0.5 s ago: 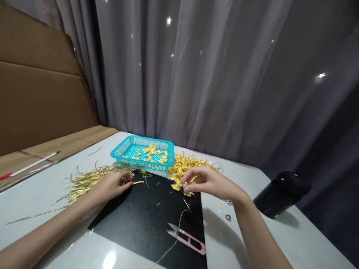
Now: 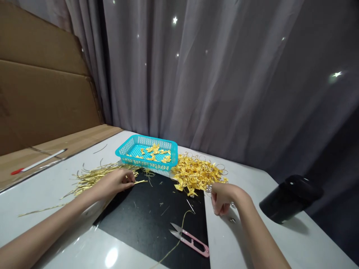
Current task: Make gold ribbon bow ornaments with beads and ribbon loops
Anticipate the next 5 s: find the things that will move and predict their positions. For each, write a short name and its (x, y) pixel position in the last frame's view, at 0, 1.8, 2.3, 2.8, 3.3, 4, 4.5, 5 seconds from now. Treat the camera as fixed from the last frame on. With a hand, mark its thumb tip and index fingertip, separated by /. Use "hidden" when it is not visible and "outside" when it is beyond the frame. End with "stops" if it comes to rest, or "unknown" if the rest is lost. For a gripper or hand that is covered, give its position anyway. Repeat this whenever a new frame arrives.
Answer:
yellow-gold ribbon bow: hidden hidden (166, 159) (166, 216) (160, 255) outside outside outside
left hand: (135, 182)/(133, 184) (164, 160)/(165, 159) (168, 161)/(167, 163) (161, 218)/(165, 213) (159, 257)/(162, 249) outside outside outside

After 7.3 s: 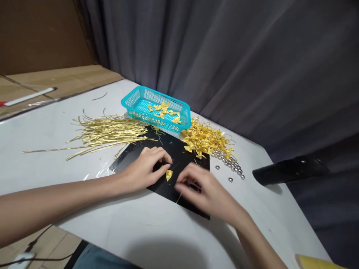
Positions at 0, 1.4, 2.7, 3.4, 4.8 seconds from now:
thin gold string: (179, 196) (180, 182) (179, 174) stops
left hand: (169, 165)/(169, 166) (179, 190)/(174, 186) (176, 169)/(184, 170) (180, 174)/(181, 177) (178, 164)/(179, 169)
right hand: (181, 186)/(181, 186) (185, 171)/(188, 169) (188, 177)/(192, 180) (182, 182)/(183, 182) (191, 179)/(186, 186)

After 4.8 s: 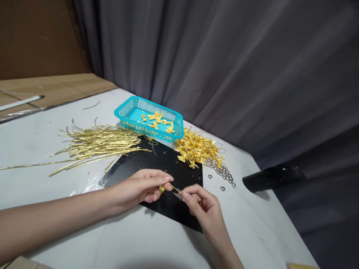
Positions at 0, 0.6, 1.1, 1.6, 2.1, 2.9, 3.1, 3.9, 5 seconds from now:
thin gold string: (175, 188) (176, 193) (173, 199) (172, 196) (170, 195) (168, 192) (167, 190) (159, 201) (172, 199)
left hand: (171, 178)/(172, 182) (174, 184)/(173, 190) (175, 187)/(173, 192) (175, 189)/(172, 193) (174, 187)/(171, 194) (173, 183)/(169, 189) (171, 174)/(168, 182) (172, 178)/(168, 184) (170, 199)/(167, 203)
right hand: (184, 192)/(180, 200) (190, 196)/(189, 205) (181, 200)/(175, 195) (171, 202)/(166, 203) (173, 200)/(169, 205) (168, 203)/(167, 202) (169, 203)/(167, 210) (174, 198)/(174, 190) (176, 197)/(175, 202)

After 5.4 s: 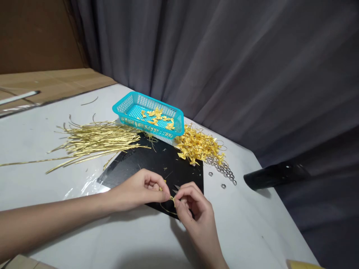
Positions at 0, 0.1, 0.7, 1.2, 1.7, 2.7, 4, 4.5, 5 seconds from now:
thin gold string: (172, 200) (171, 200) (170, 202) (171, 206) (172, 208) (172, 207) (171, 203) stops
left hand: (171, 197)/(168, 201) (172, 197)/(167, 202) (173, 196)/(168, 201) (173, 201)/(167, 206) (174, 207)/(167, 211) (174, 206)/(168, 208) (172, 192)/(171, 184) (171, 202)/(172, 199) (169, 203)/(167, 205)
right hand: (175, 198)/(174, 202) (176, 199)/(174, 203) (176, 198)/(172, 206) (174, 202)/(173, 206) (176, 207)/(177, 209) (178, 213)/(177, 209) (181, 205)/(177, 209) (180, 203)/(176, 206) (179, 204)/(175, 206)

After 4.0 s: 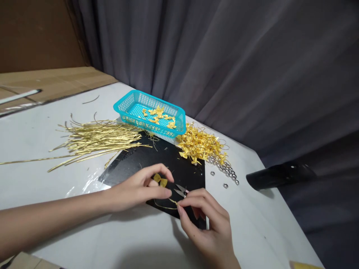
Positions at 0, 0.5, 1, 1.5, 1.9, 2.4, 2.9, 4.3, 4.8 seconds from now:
left hand: (174, 191)/(173, 184) (173, 202)/(173, 198) (171, 203)/(169, 204) (173, 201)/(168, 205) (172, 202)/(168, 206) (172, 203)/(168, 209) (173, 208)/(168, 212) (173, 202)/(168, 208) (172, 203)/(168, 209)
right hand: (182, 205)/(178, 209) (182, 203)/(178, 206) (181, 204)/(176, 206) (180, 204)/(174, 205) (182, 204)/(177, 203) (180, 205)/(175, 201) (179, 206)/(174, 207) (181, 205)/(175, 204) (179, 205)/(174, 208)

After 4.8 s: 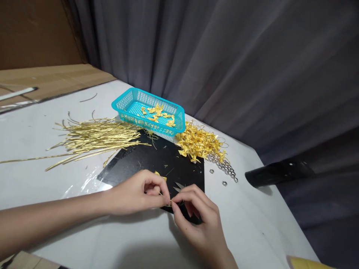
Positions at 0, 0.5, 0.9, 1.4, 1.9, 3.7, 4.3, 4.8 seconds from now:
yellow-gold ribbon bow: (161, 177) (161, 177) (161, 177) (161, 177) (161, 177) (161, 177) (160, 182) (152, 183)
right hand: (177, 202)/(173, 206) (176, 203)/(172, 203) (179, 206)/(176, 203) (181, 206)/(179, 207) (179, 203)/(178, 208) (158, 210)/(158, 214) (169, 194)/(168, 198) (181, 201)/(176, 201)

